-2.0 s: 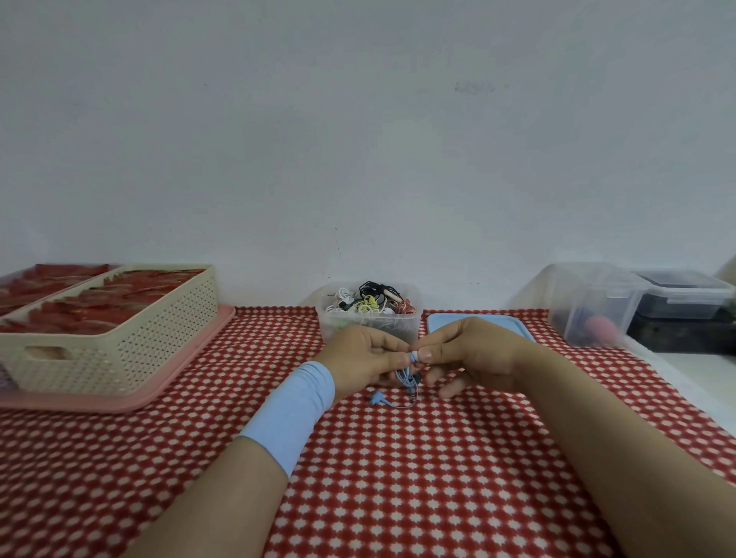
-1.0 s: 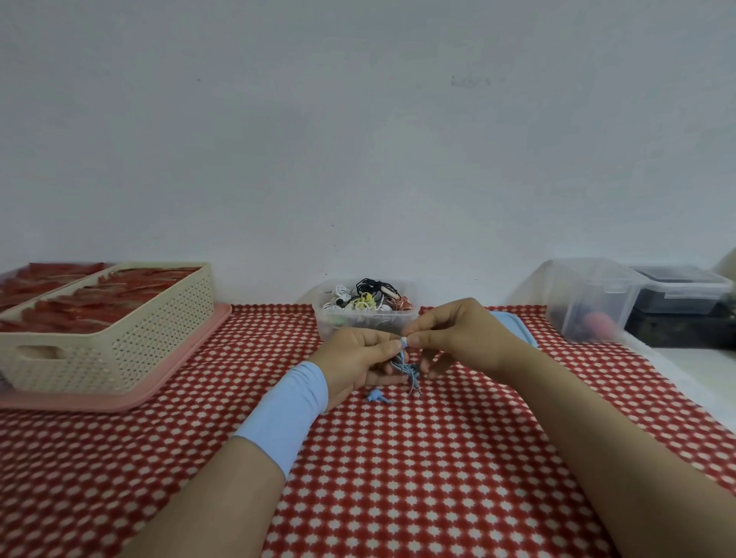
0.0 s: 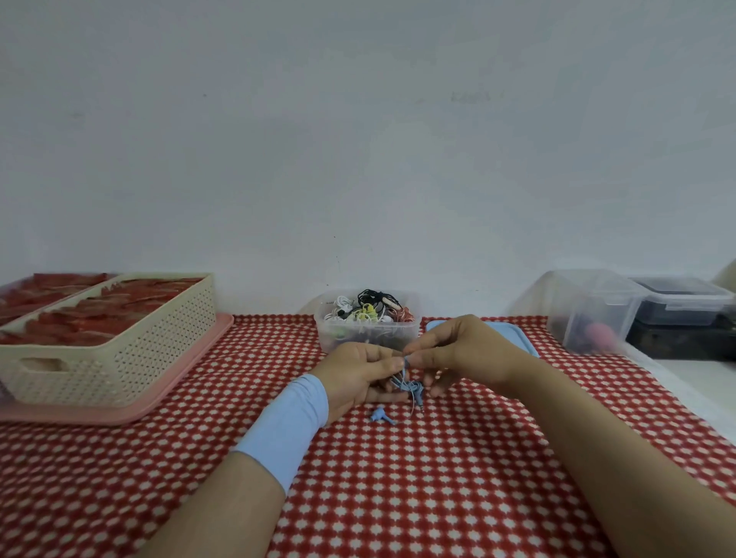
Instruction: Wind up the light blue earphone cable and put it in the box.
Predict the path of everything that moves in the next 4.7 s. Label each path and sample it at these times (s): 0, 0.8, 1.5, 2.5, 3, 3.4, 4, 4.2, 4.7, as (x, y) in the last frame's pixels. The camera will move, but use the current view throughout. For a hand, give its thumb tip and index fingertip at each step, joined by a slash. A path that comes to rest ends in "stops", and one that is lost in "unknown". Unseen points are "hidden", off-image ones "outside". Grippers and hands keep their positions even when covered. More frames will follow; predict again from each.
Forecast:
light blue earphones: (408, 387) (409, 376) (411, 377) (425, 385) (423, 386) (414, 380) (395, 395) (399, 394) (387, 389)
left hand: (404, 363)/(413, 368) (406, 360)/(405, 353) (413, 352)/(409, 351) (426, 359)/(421, 354) (422, 368)/(425, 357) (405, 363)/(402, 357) (386, 393)/(389, 390) (389, 421)/(404, 406) (384, 341)/(402, 339)
right hand: (413, 360)/(406, 361) (412, 351)/(407, 355) (420, 340)/(408, 345) (442, 324)/(436, 333) (490, 378)/(487, 368) (433, 350)/(432, 359) (408, 371)/(402, 370) (409, 364)/(402, 363) (407, 349)/(399, 346)

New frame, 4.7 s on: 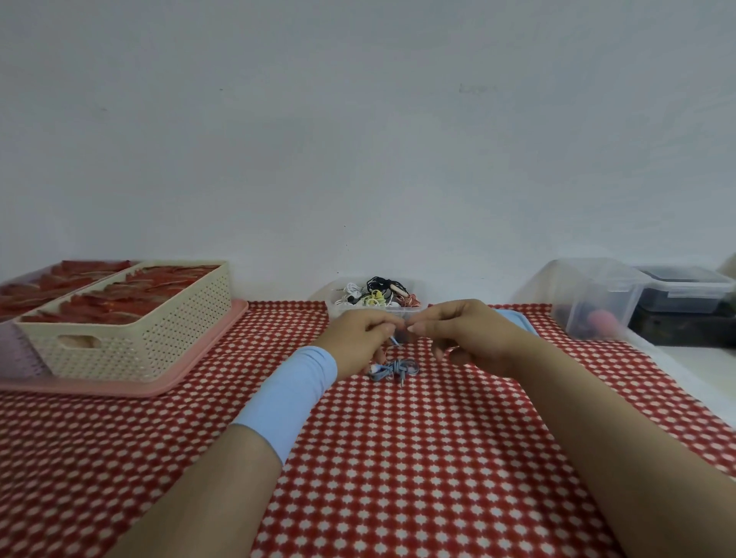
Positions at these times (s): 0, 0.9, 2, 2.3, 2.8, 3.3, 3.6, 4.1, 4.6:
left hand: (391, 323)/(408, 323) (401, 325)/(411, 326) (401, 330)/(411, 332) (399, 328)/(409, 327) (402, 331)/(414, 332) (406, 332)/(416, 333) (402, 329)/(411, 332) (405, 332)/(409, 327) (406, 335)/(413, 330)

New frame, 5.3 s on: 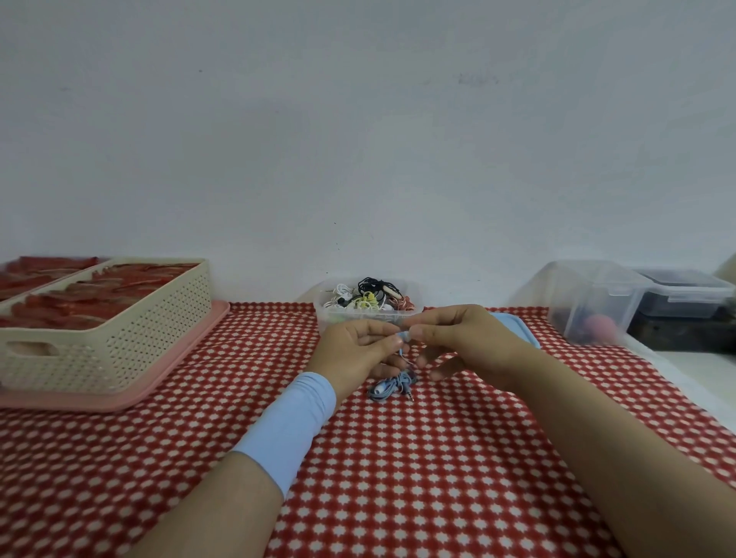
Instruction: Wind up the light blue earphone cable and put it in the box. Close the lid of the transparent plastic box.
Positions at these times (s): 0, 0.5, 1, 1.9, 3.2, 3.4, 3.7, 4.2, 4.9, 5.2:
light blue earphones: (392, 384) (395, 383) (396, 385) (391, 381) (390, 281) (390, 281) (390, 281) (390, 281) hidden hidden
light blue lid with yellow valve: (508, 327) (508, 327) (508, 327) (508, 327) (508, 327) (508, 327) (515, 292) (551, 230) (360, 207) (351, 228)
left hand: (400, 342)/(402, 336) (403, 339)/(408, 337) (405, 345)/(411, 340) (379, 332)/(381, 316) (360, 269)/(378, 269) (420, 266)/(434, 265) (467, 350)/(470, 328) (459, 284)/(465, 295) (339, 294)/(348, 285) (339, 286)/(342, 287)
right hand: (410, 335)/(401, 328) (412, 333)/(402, 325) (414, 332)/(400, 328) (396, 391)/(381, 369) (407, 292)/(396, 287) (458, 281)/(448, 279) (497, 357)/(492, 326) (510, 284)/(512, 297) (386, 289)/(383, 284) (400, 283)/(395, 283)

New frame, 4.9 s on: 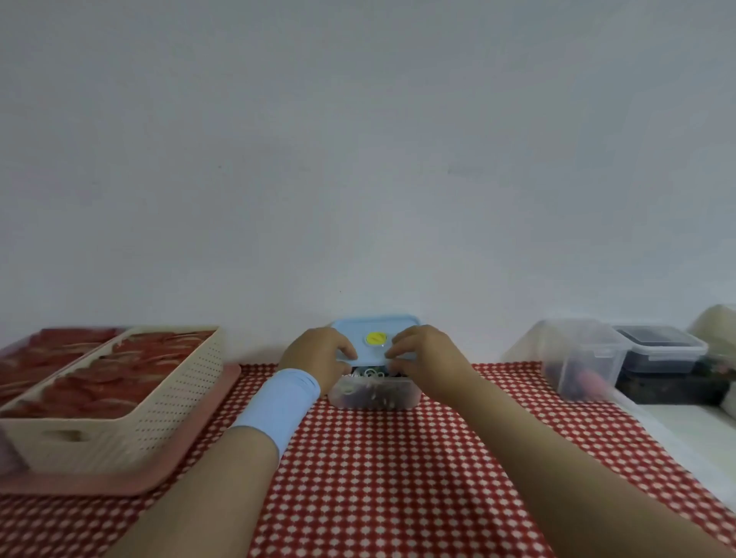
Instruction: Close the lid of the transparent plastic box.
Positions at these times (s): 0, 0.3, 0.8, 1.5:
light blue lid with yellow valve: (375, 339) (373, 352) (376, 357) (377, 362)
left hand: (347, 365)/(355, 356) (346, 356)/(349, 355) (337, 359)/(336, 352) (349, 363)/(349, 344)
right hand: (391, 360)/(387, 354) (403, 352)/(398, 351) (421, 355)/(419, 344) (408, 361)/(405, 345)

